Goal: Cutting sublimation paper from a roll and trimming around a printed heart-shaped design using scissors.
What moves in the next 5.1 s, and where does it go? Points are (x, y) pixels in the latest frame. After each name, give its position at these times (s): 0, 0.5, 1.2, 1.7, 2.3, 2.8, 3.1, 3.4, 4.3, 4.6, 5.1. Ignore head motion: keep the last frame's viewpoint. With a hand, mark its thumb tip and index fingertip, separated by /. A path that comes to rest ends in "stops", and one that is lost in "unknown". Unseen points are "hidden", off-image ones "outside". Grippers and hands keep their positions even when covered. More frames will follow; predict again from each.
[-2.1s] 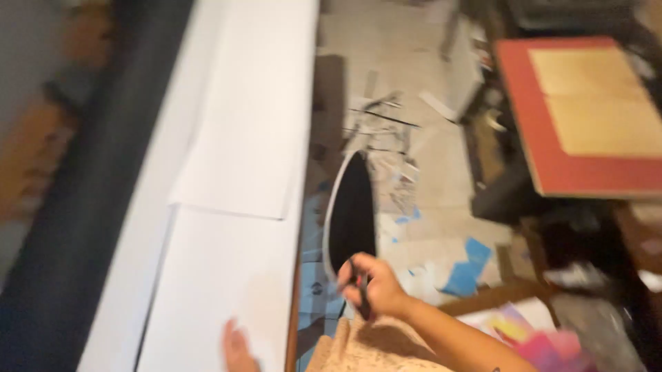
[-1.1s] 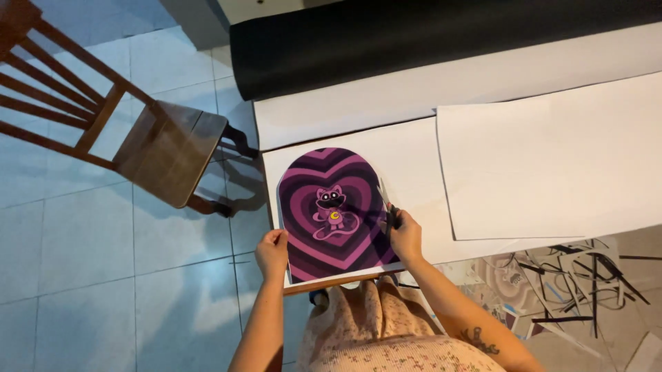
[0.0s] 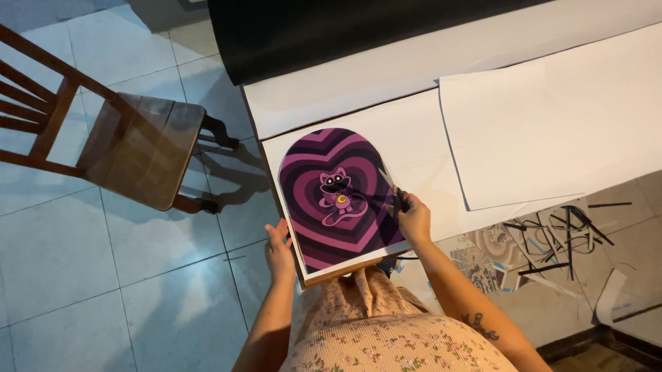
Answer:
black-handled scissors: (396, 194) (451, 233) (433, 283) (427, 271) (423, 270) (426, 270) (422, 257) (423, 257) (417, 243) (413, 236) (411, 230)
left hand: (266, 228)/(283, 223) (315, 222)/(303, 205) (394, 225)/(394, 198) (395, 225)/(393, 198) (393, 228)/(392, 199) (392, 227)/(392, 199) (391, 226)/(391, 198) (390, 226)/(388, 198) (386, 226)/(385, 196) stops
right hand: (385, 208)/(397, 205) (430, 247)/(443, 241) (426, 301)/(436, 314) (416, 285)/(427, 297) (414, 285)/(425, 299) (426, 293)/(427, 300) (413, 277)/(424, 290) (412, 276)/(426, 292) (403, 254)/(419, 275) (399, 246)/(414, 264) (408, 244)/(412, 260)

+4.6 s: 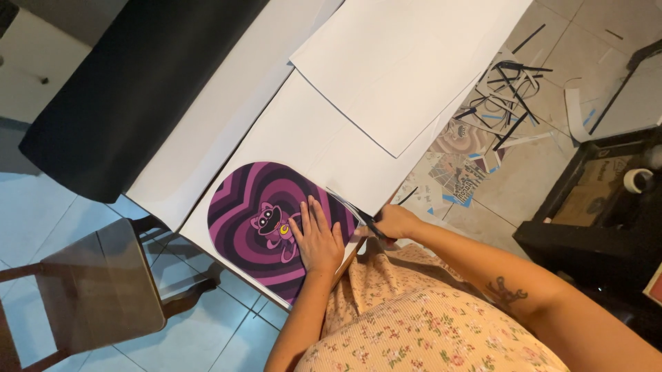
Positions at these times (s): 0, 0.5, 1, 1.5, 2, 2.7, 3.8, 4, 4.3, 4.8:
black-handled scissors: (363, 217) (358, 213) (362, 212) (351, 205) (340, 199) (331, 193) (303, 175) (306, 177) (293, 169) (286, 164)
right hand: (357, 235)/(380, 240) (365, 226)/(377, 238) (356, 230)/(380, 237) (348, 224)/(370, 226) (342, 216)/(358, 226) (338, 208)/(349, 216) (308, 186)/(320, 199) (313, 188)/(322, 199) (293, 181)/(310, 194) (284, 180)/(302, 184)

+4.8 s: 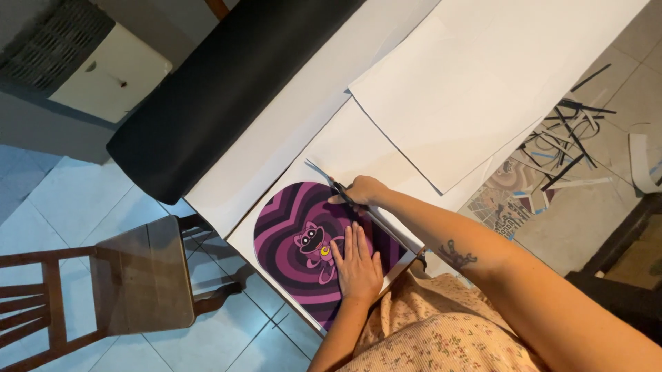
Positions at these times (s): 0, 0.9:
black-handled scissors: (337, 187) (324, 174)
right hand: (334, 203)/(349, 208) (309, 186)/(333, 192)

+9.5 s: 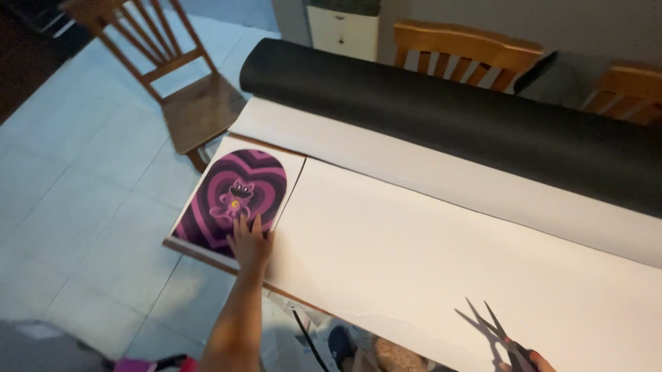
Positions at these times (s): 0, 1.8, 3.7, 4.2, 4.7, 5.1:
black-handled scissors: (507, 342) (394, 243) outside outside (453, 293) (392, 275)
arch-shaped purple heart print with cartoon cat: (234, 203) hidden hidden (403, 257) (403, 257) (329, 229)
small cut piece of white sheet: (236, 200) (400, 207) hidden hidden hidden hidden
right hand: (525, 356)/(524, 353) (397, 260)/(395, 263) outside outside (435, 302)/(450, 303) (375, 287)/(387, 287)

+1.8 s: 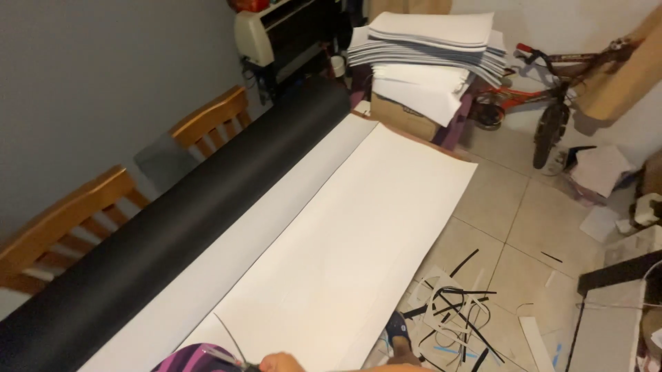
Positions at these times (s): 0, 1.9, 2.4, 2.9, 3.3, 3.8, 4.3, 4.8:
black-handled scissors: (244, 365) (427, 25) (375, 198) (298, 337) outside outside outside outside
arch-shaped purple heart print with cartoon cat: hidden hidden (257, 366) outside outside outside outside outside
small cut piece of white sheet: (207, 346) outside hidden hidden hidden hidden hidden hidden
right hand: (262, 370)/(267, 370) (429, 38)/(436, 24) (378, 213)/(376, 207) (300, 362)/(307, 342) outside outside outside outside

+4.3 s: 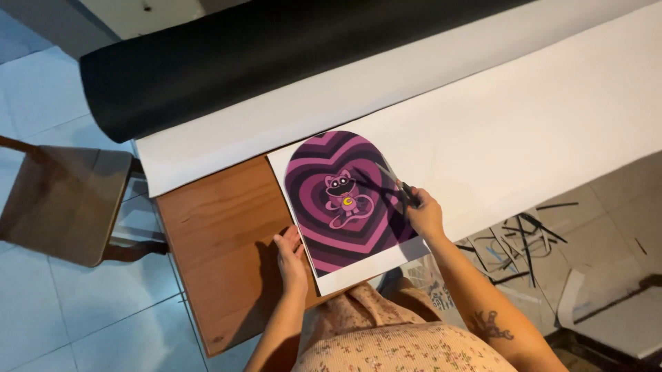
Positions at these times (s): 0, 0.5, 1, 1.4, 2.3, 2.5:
black-handled scissors: (402, 188) (402, 190) (399, 187) (400, 186) (432, 195) (457, 251)
left hand: (274, 238)/(294, 227) (279, 249)/(297, 238) (278, 250)/(296, 238) (277, 250)/(296, 238) (302, 241)/(299, 225) (366, 232)/(357, 210)
right hand: (401, 207)/(406, 195) (400, 207)/(404, 196) (398, 206)/(403, 196) (396, 205)/(402, 195) (413, 219)/(426, 209) (442, 268)/(451, 266)

